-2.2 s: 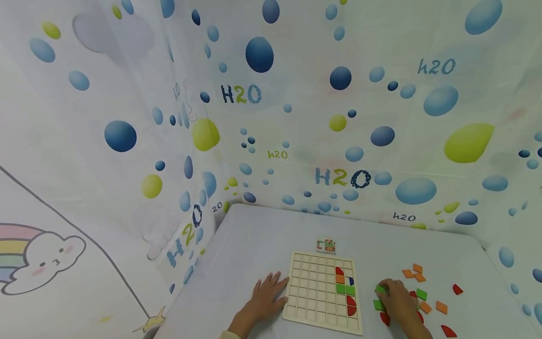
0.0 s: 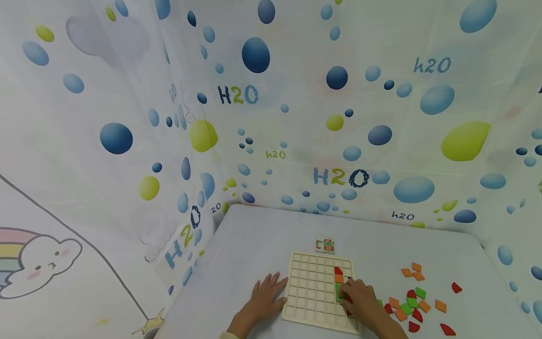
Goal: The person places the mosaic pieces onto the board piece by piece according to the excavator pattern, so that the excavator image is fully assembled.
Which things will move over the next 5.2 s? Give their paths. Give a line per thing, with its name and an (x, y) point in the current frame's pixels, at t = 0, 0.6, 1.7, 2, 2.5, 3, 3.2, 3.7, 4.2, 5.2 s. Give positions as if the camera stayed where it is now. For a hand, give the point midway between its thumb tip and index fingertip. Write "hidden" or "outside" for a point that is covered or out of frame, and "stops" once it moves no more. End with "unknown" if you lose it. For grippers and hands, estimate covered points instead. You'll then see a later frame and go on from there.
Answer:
orange square tile: (394, 302) (394, 302) (394, 301) (393, 301) (391, 295) (369, 294) (358, 298) (342, 309) stops
right hand: (333, 301) (335, 300) (387, 303) (384, 305) (384, 296) (363, 294) (349, 299) (334, 310) stops

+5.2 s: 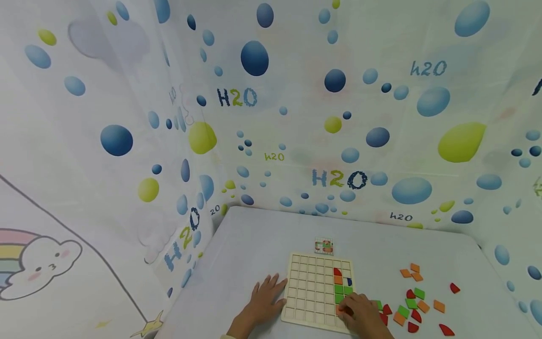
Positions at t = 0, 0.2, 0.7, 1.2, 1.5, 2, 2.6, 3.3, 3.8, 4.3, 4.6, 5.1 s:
orange square tile: (417, 277) (417, 277) (417, 277) (417, 277) (417, 277) (417, 277) (399, 272) (380, 267) (377, 268) (374, 268) (370, 267) (352, 266)
right hand: (332, 313) (332, 313) (333, 308) (336, 271) (330, 266) (369, 257) (401, 277) (375, 268) (371, 268) (368, 268) (363, 266) (345, 265)

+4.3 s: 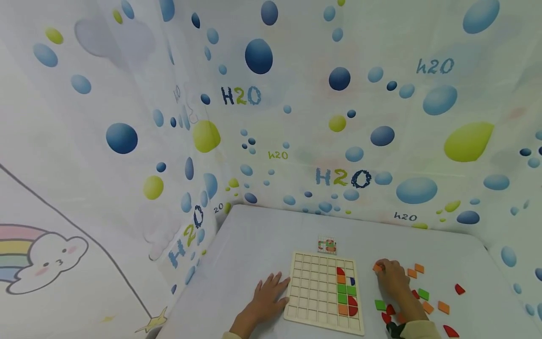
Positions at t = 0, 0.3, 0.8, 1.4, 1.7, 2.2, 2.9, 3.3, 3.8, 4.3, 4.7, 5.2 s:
orange square tile: (378, 267) (373, 267) (355, 265) (333, 268) stops
orange square tile: (419, 268) (419, 268) (419, 268) (419, 268) (419, 268) (419, 268) (419, 268) (419, 268) (419, 268) (415, 265) (404, 266) (399, 267)
right hand: (372, 268) (366, 266) (348, 264) (325, 265) (323, 268) (323, 271) (322, 270) (325, 269) (376, 259) (407, 267) (399, 266) (393, 266)

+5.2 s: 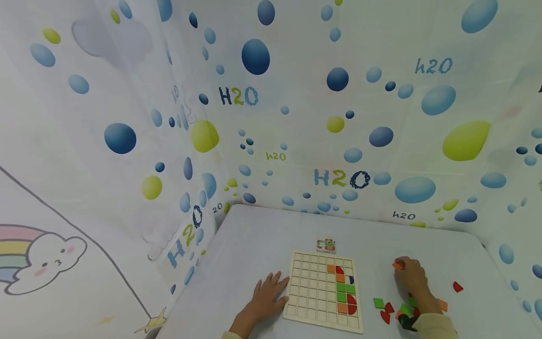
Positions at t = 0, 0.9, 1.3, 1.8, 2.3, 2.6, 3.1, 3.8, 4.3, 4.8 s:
orange square tile: (397, 266) (373, 266) (346, 265) (331, 277) stops
right hand: (392, 265) (367, 265) (337, 268) (322, 283) (322, 284) (323, 283) (322, 282) (322, 281) stops

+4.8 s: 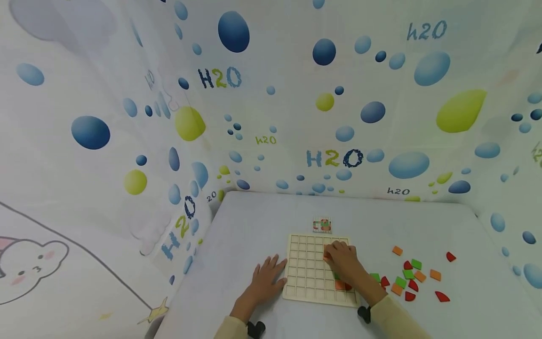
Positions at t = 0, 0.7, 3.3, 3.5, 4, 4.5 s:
orange square tile: (327, 256) (326, 256) (373, 251) stops
red quarter-circle tile: (451, 256) (451, 256) (446, 265) (444, 266) (386, 251) (335, 257)
right hand: (318, 259) (318, 258) (438, 269) (439, 270) (380, 252) (326, 257)

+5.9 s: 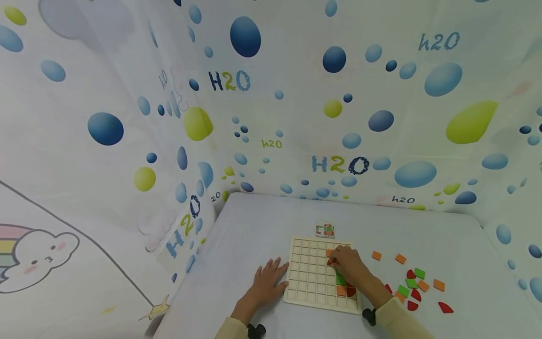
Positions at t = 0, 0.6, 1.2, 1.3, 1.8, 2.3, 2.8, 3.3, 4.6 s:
orange square tile: (376, 255) (376, 255) (376, 255) (376, 255) (376, 255) (377, 254) (372, 252) (354, 253) (330, 270)
right hand: (324, 265) (321, 264) (323, 263) (323, 263) (359, 247) (372, 255) (364, 252) (345, 253) (340, 261)

